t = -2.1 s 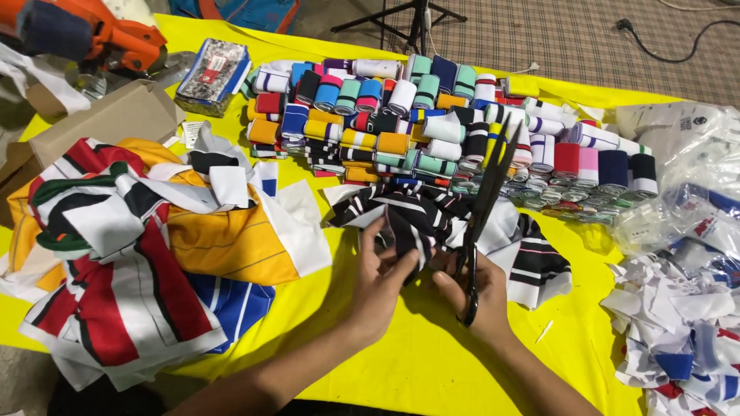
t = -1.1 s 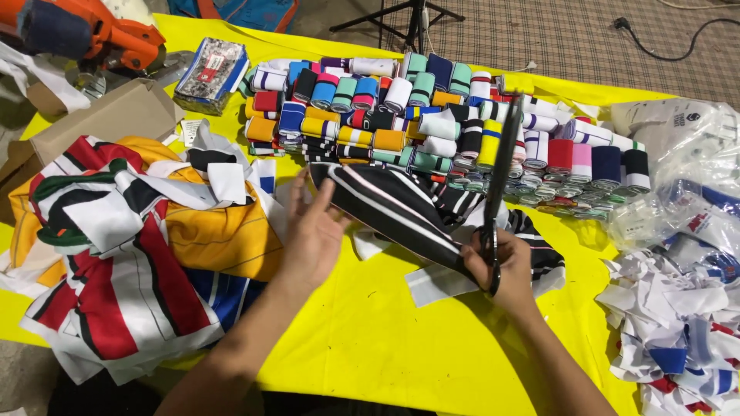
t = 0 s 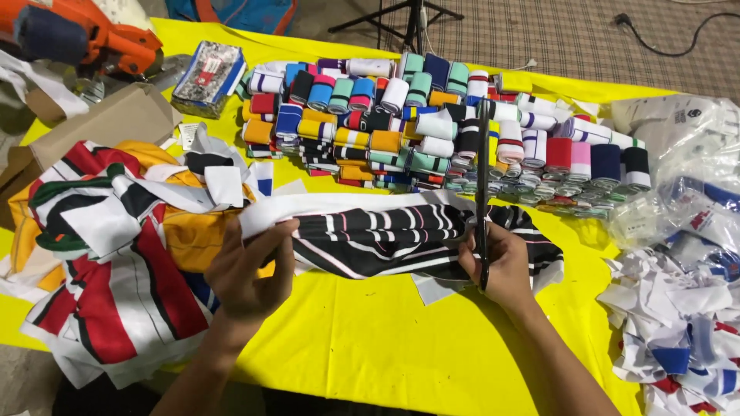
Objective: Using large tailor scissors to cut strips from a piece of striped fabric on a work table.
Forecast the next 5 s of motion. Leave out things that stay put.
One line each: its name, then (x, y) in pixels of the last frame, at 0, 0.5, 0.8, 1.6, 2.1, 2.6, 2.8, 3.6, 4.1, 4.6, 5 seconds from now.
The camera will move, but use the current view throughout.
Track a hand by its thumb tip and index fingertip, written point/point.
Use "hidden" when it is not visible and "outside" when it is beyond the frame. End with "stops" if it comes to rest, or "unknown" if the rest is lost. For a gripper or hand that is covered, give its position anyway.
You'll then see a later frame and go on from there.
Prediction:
large black tailor scissors: (481, 210) (477, 213) (476, 220) (489, 211) (465, 223) (456, 231) (458, 229) (487, 228) (477, 224) (472, 232) (461, 226)
black fabric with white and pink stripes: (410, 237) (423, 236) (428, 237) (415, 228) (410, 227) (415, 232) (417, 230) (421, 234) stops
left hand: (296, 242)/(294, 232) (409, 274)/(415, 237) (411, 242)/(417, 210) (428, 296)/(424, 265) (421, 272)/(424, 219) (428, 271)/(432, 251) (421, 265)/(438, 253) (409, 269)/(425, 215) (380, 245)/(367, 189) (393, 255)/(377, 182) (409, 259)/(386, 191)
right hand: (454, 246)/(464, 249) (451, 253)/(465, 253) (459, 266)/(472, 267) (454, 261)/(462, 263) (440, 269)/(449, 273) (430, 269)/(442, 268) (434, 267)/(448, 265) (450, 265)/(462, 266) (447, 264)/(456, 265) (442, 269)/(452, 269) (435, 262)/(446, 264)

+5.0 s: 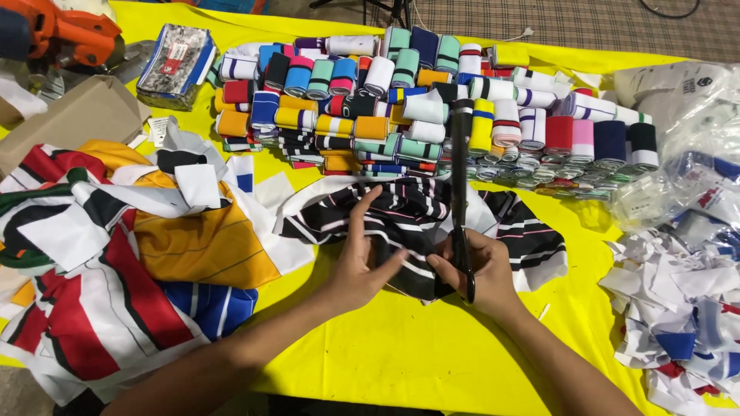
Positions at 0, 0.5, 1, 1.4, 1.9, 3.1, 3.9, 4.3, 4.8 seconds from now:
large black tailor scissors: (459, 218) (491, 202) (453, 221) (447, 222) (436, 244) (441, 260) (441, 257) (431, 250) (416, 254)
left hand: (405, 257)/(377, 186) (420, 300)/(426, 244) (399, 239)/(409, 228) (412, 254)/(412, 233) (370, 210)/(372, 181) (382, 241)/(382, 185) (378, 220)/(345, 160) (371, 219)/(352, 192) (372, 216)/(336, 179)
right hand: (432, 257)/(444, 259) (438, 241)/(461, 238) (424, 258)/(437, 255) (421, 259)/(431, 259) (473, 295)/(462, 300) (472, 309)/(470, 315) (464, 298)/(471, 313) (454, 301)/(465, 313) (439, 309)/(445, 316)

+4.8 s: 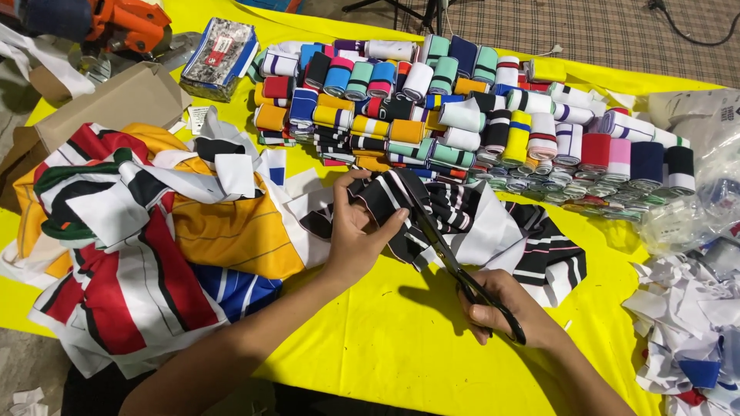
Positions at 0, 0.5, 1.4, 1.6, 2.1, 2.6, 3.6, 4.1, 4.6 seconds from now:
right hand: (468, 312)/(470, 321) (469, 317)/(468, 321) (463, 318)/(466, 324) (462, 319)/(465, 325) (464, 321)/(458, 324) (458, 317)/(457, 328) (461, 319)/(454, 324) (451, 315)/(443, 320) (445, 312)/(447, 326)

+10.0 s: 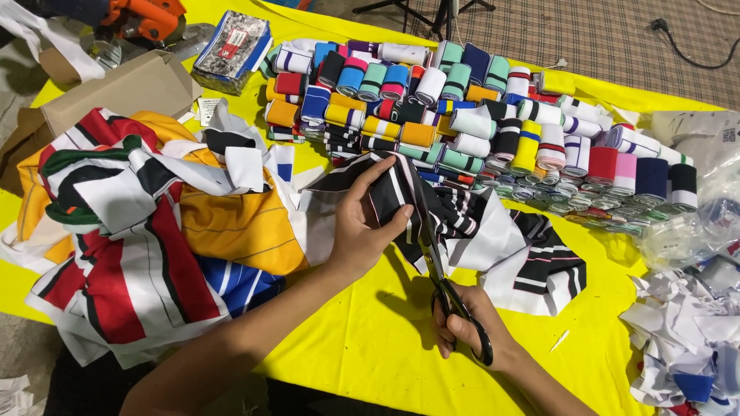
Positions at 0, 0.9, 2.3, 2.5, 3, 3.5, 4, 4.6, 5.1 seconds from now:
left hand: (411, 212)/(393, 162) (411, 211)/(393, 161) (410, 214)/(392, 160) (413, 217)/(395, 163) (414, 217)/(395, 162) (416, 219)/(396, 163) (415, 219)/(397, 165) (419, 224)/(400, 164) (418, 225)/(400, 165)
right hand: (446, 318)/(443, 330) (442, 318)/(440, 327) (432, 310)/(439, 331) (441, 316)/(442, 330) (439, 315)/(435, 327) (435, 311)/(437, 324) (430, 308)/(439, 329) (439, 312)/(437, 327) (432, 307)/(441, 329)

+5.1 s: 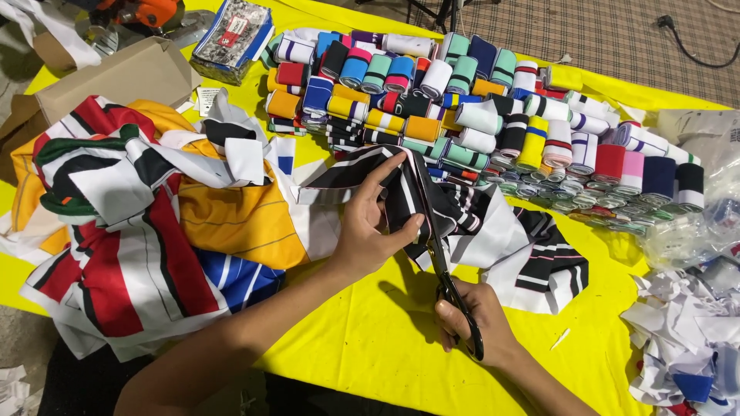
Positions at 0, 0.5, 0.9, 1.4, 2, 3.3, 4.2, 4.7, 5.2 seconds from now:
left hand: (420, 221)/(403, 160) (404, 192)/(390, 149) (394, 182)/(375, 134) (414, 212)/(396, 149) (421, 221)/(399, 154) (420, 220)/(399, 152) (419, 220)/(398, 151) (414, 215)/(393, 148) (414, 212)/(391, 146)
right hand: (433, 304)/(442, 326) (435, 308)/(442, 326) (420, 305)/(439, 322) (440, 323)/(434, 324) (441, 321)/(436, 323) (431, 316)/(428, 327) stops

